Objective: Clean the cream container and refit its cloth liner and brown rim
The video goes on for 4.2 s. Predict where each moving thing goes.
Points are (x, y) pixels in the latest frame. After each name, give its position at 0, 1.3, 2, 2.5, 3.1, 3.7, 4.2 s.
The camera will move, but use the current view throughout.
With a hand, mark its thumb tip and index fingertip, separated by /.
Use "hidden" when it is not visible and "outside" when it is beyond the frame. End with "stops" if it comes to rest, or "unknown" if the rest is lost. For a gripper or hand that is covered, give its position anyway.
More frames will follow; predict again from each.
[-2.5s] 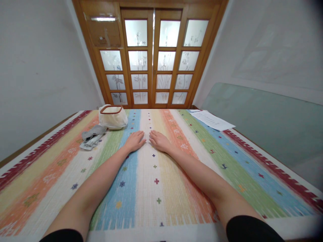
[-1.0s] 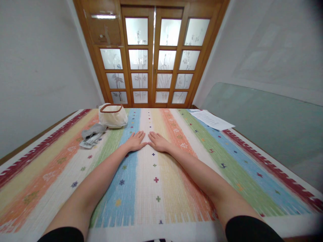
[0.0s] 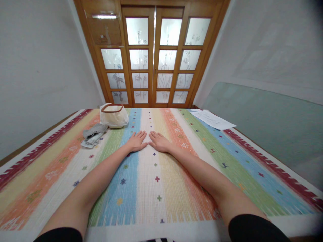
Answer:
cream plastic container: (114, 116) (116, 117) (140, 122) (148, 127) stops
thin white liner bag: (115, 118) (119, 118) (142, 125) (150, 129) stops
brown rectangular rim: (113, 108) (114, 108) (138, 113) (147, 118) (146, 118) (147, 118) (169, 107)
left hand: (148, 143)/(147, 134) (115, 115)/(112, 110) (140, 119)/(137, 118) (147, 123)/(141, 115) (145, 129)/(136, 112) (148, 133)/(144, 124) (148, 134)/(142, 123)
right hand: (149, 143)/(149, 135) (152, 137)/(151, 139) (155, 134)/(153, 136) (164, 125)/(161, 123) (146, 125)/(147, 126) (148, 121)/(149, 124) (170, 111)/(168, 112)

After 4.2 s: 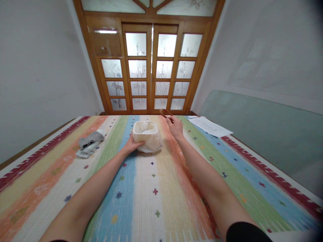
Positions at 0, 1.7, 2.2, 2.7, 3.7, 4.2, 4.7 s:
cream plastic container: (146, 136) (144, 135) (144, 131) (146, 128) stops
thin white liner bag: (148, 138) (146, 136) (146, 132) (147, 130) (146, 130) (146, 130) (146, 127)
brown rectangular rim: (166, 115) (179, 134) (179, 134) (179, 128) (129, 117) (120, 130) (121, 131)
left hand: (145, 142)/(140, 131) (143, 140)/(138, 131) (142, 139)/(136, 129) (140, 137)/(135, 131) (123, 125)/(124, 129) (118, 131)/(117, 135) (128, 132)/(127, 135)

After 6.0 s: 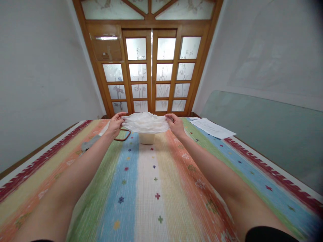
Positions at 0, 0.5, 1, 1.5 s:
thin white liner bag: (146, 123) (147, 131) (148, 132) (148, 134)
left hand: (126, 122)/(126, 114) (126, 133)/(127, 128) (130, 130)/(133, 125) (132, 135)/(133, 139)
right hand: (168, 119)/(165, 116) (167, 123)/(168, 118) (163, 121)/(160, 121) (165, 132)/(164, 134)

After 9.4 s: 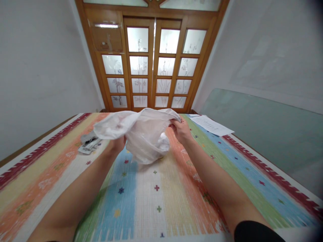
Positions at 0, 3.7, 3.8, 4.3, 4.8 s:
thin white liner bag: (143, 133) (143, 129) (146, 130) (150, 143) (145, 139)
right hand: (170, 118)/(172, 117) (175, 116)/(163, 113) (179, 114)/(164, 113) (176, 120)/(173, 129) (170, 125)/(169, 124)

